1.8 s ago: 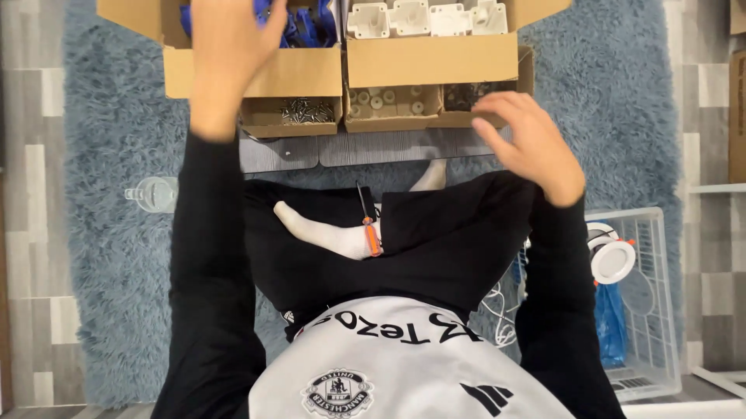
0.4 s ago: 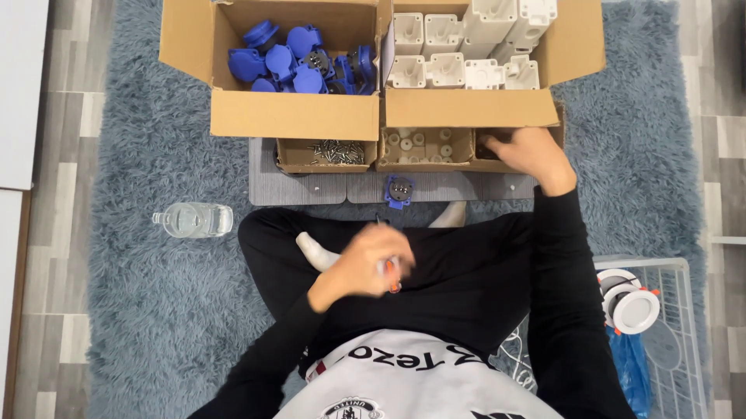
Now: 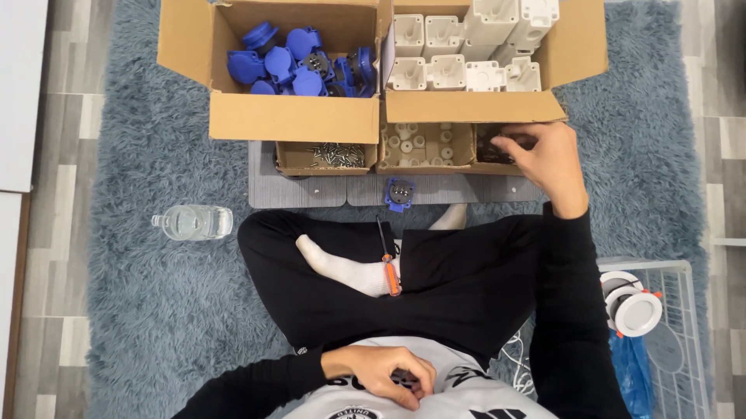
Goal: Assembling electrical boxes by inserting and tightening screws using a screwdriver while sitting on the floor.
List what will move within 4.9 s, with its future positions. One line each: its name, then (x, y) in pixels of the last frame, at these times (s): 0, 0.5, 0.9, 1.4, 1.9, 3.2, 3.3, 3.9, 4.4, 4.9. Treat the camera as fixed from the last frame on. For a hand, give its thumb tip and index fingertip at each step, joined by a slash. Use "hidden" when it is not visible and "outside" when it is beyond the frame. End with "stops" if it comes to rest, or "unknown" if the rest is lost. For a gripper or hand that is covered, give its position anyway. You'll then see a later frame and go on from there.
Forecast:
black rubber gasket: hidden (540, 150) (555, 184) (405, 225) (400, 234) (404, 180) (405, 180) (402, 175) (401, 182) (400, 194)
left hand: (411, 407)/(420, 402) (425, 345)/(424, 344) (406, 255)/(406, 253) (396, 225)/(400, 210) (404, 235)/(408, 225) (390, 186)/(395, 188) (390, 186)/(394, 189) (393, 181)/(395, 183) (393, 189)/(391, 192) (399, 211)/(388, 186)
right hand: (502, 144)/(508, 134) (527, 146)/(526, 140) (536, 155)/(533, 154) (423, 232)/(422, 220) (415, 235)/(412, 231) (415, 192)/(414, 189) (414, 192)/(414, 189) (412, 186)/(411, 183) (413, 194)/(411, 193) (416, 204)/(410, 204)

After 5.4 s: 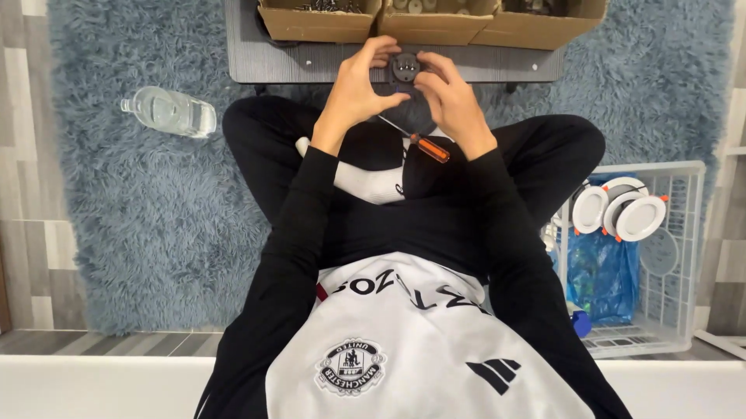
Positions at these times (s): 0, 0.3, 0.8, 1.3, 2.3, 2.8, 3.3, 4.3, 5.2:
blue socket with flip lid: (403, 71) (407, 61) (397, 61) (355, 126) (342, 146) (389, 179) (394, 184) (363, 180) (349, 180)
black rubber gasket: (403, 68) (407, 58) (397, 58) (359, 125) hidden hidden hidden hidden hidden
white plastic electrical box: hidden hidden hidden hidden (415, 159) (405, 181) (412, 186) (385, 172) (366, 168)
orange-handled screwdriver: (416, 140) (416, 140) (416, 140) (416, 140) (416, 140) (416, 140) (416, 140) (416, 103) (418, 238)
left hand: (405, 100)/(396, 39) (407, 94)/(399, 31) (400, 96)/(394, 35) (360, 154)/(341, 105) (352, 174)/(337, 123) (395, 209)/(390, 164) (396, 213)/(396, 169) (373, 179)/(372, 145) (350, 169)/(355, 142)
right hand: (420, 88)/(417, 82) (420, 82)/(418, 75) (429, 56)/(430, 50) outside (445, 137)/(413, 127) (387, 212)/(401, 151) (395, 211)/(403, 159) (415, 109)/(424, 86) (429, 239)/(419, 229)

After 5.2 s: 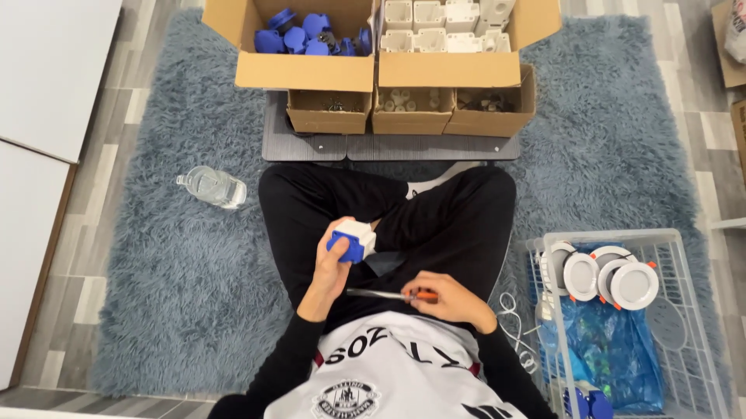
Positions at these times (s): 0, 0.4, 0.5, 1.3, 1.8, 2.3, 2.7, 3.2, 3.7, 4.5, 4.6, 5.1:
blue socket with flip lid: (345, 247) (343, 229) (341, 230) (337, 231) (342, 230) (339, 227) (345, 224) (346, 226) (355, 232) (380, 251) (378, 249) (351, 218)
white plastic electrical box: (359, 236) (359, 224) (357, 225) (354, 227) (358, 226) (356, 224) (362, 221) (362, 223) (366, 226) (376, 236) (374, 233) (365, 219)
orange-handled screwdriver: (402, 297) (388, 306) (387, 301) (391, 290) (391, 290) (391, 290) (391, 290) (391, 290) (391, 290) (391, 290) (391, 290) (392, 302)
small white round plug: hidden hidden hidden hidden hidden (394, 110) (389, 197) (374, 225) (377, 226) (376, 221) stops
left hand: (345, 235)/(351, 217) (338, 219)/(348, 210) (336, 219)/(347, 211) (341, 223)/(348, 211) (346, 222)/(353, 211) (341, 219)/(350, 209) (346, 215)/(356, 207) (350, 216)/(358, 208) (364, 225)/(363, 212) (398, 259)/(372, 221) (396, 258)/(371, 221) (375, 237)/(358, 203)
right hand: (414, 301)/(404, 291) (403, 313)/(395, 305) (401, 306)/(396, 296) (391, 114)/(405, 127) (386, 104)/(408, 123) (401, 112)/(401, 112) (386, 204)/(388, 195) (375, 236)/(373, 227) (382, 235)/(377, 228) (394, 231)/(391, 244) (395, 234)/(390, 243) (402, 295)/(404, 292)

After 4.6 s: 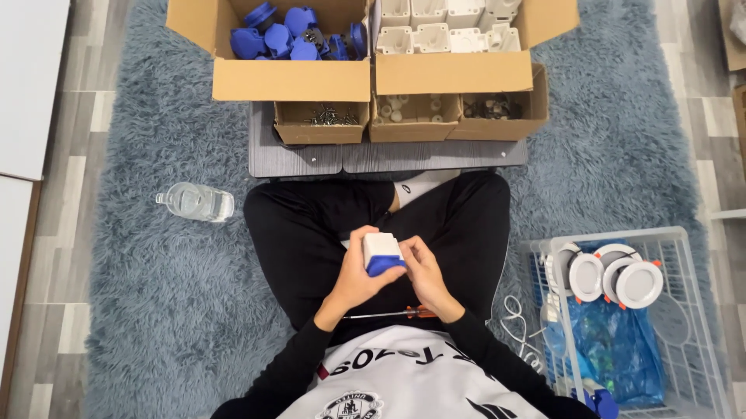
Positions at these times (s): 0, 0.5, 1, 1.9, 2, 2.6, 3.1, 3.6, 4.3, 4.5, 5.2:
blue socket with flip lid: (386, 264) (357, 237) (372, 162) (383, 152) stops
white plastic electrical box: (380, 246) (371, 235) (383, 165) stops
orange-handled screwdriver: (406, 312) (406, 324) (409, 316) (458, 167) (457, 162) (385, 90) (373, 100) (411, 99) (430, 104) (433, 107) (444, 124)
small white round plug: (383, 235) (382, 233) (395, 161) hidden hidden hidden hidden hidden hidden hidden hidden
small metal screw: hidden hidden hidden hidden hidden hidden hidden (320, 102) (328, 100) (331, 103) (342, 126)
left hand: (406, 273)/(377, 232) (382, 254)/(362, 217) (389, 185)/(370, 146) (392, 172)/(385, 142) (388, 173)/(384, 142) (375, 186)/(360, 161) (347, 169)/(334, 149) (329, 121)/(314, 96) (319, 102)/(321, 97) (322, 102)/(320, 99) (342, 127)/(343, 123)
right hand: (402, 244)/(398, 254) (414, 310)/(415, 305) (429, 321)/(427, 311) (506, 172)/(528, 152) (510, 168)/(530, 150) (398, 104)/(415, 82) (383, 108)/(392, 86) (457, 105)/(479, 84) (480, 109)/(501, 91) (484, 113)/(503, 95) (490, 127)/(510, 109)

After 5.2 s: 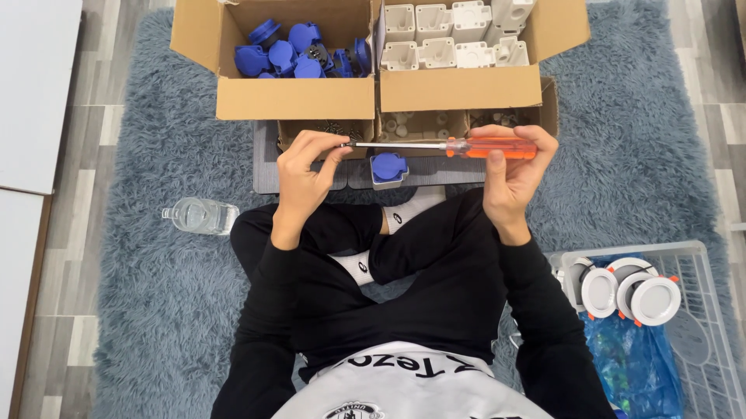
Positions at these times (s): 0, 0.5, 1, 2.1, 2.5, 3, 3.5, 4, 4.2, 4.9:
orange-handled screwdriver: (450, 147) (455, 154) (460, 162) (471, 156) (447, 104) (425, 101) (417, 105) (418, 104) (416, 107) (411, 104)
small metal screw: (347, 144) (354, 151) (356, 163) (380, 180) (399, 138) (393, 139) hidden hidden hidden hidden
left hand: (347, 145)/(349, 141) (352, 152)/(357, 148) (357, 165)/(362, 159) (382, 187)/(385, 178) (409, 179)/(390, 148) (402, 173)/(390, 153) (396, 174)/(392, 156) stops
right hand: (497, 146)/(518, 129) (502, 159)/(524, 140) (511, 166)/(535, 144) (501, 154)/(550, 117) (461, 91)/(487, 54) (431, 91)/(447, 43) (413, 104)/(421, 44) (417, 104)/(417, 40) (429, 110)/(418, 39) (430, 104)/(411, 35)

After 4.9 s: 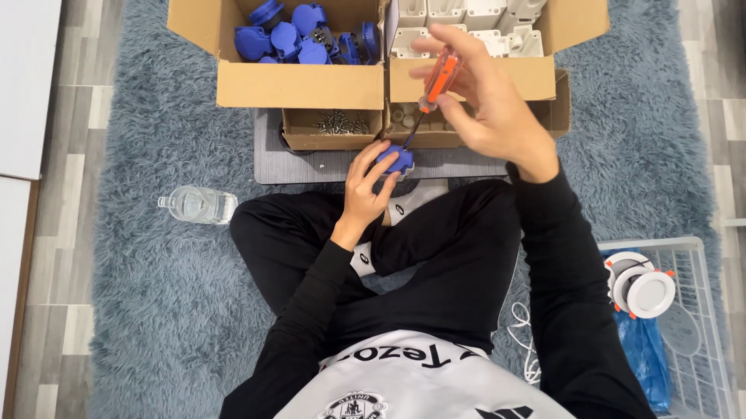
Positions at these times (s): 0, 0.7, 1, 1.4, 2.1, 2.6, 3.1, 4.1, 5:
orange-handled screwdriver: (428, 102) (429, 104) (428, 109) (430, 109) (425, 111) (420, 111) (420, 117) (421, 110) (403, 112)
right hand: (446, 103)/(435, 31) (409, 88)/(432, 40) (437, 118)/(428, 45) (405, 90)/(437, 44) (412, 109)/(422, 54) (426, 111)/(411, 55) (410, 112)/(416, 70) (420, 124)/(427, 76) (402, 123)/(427, 101)

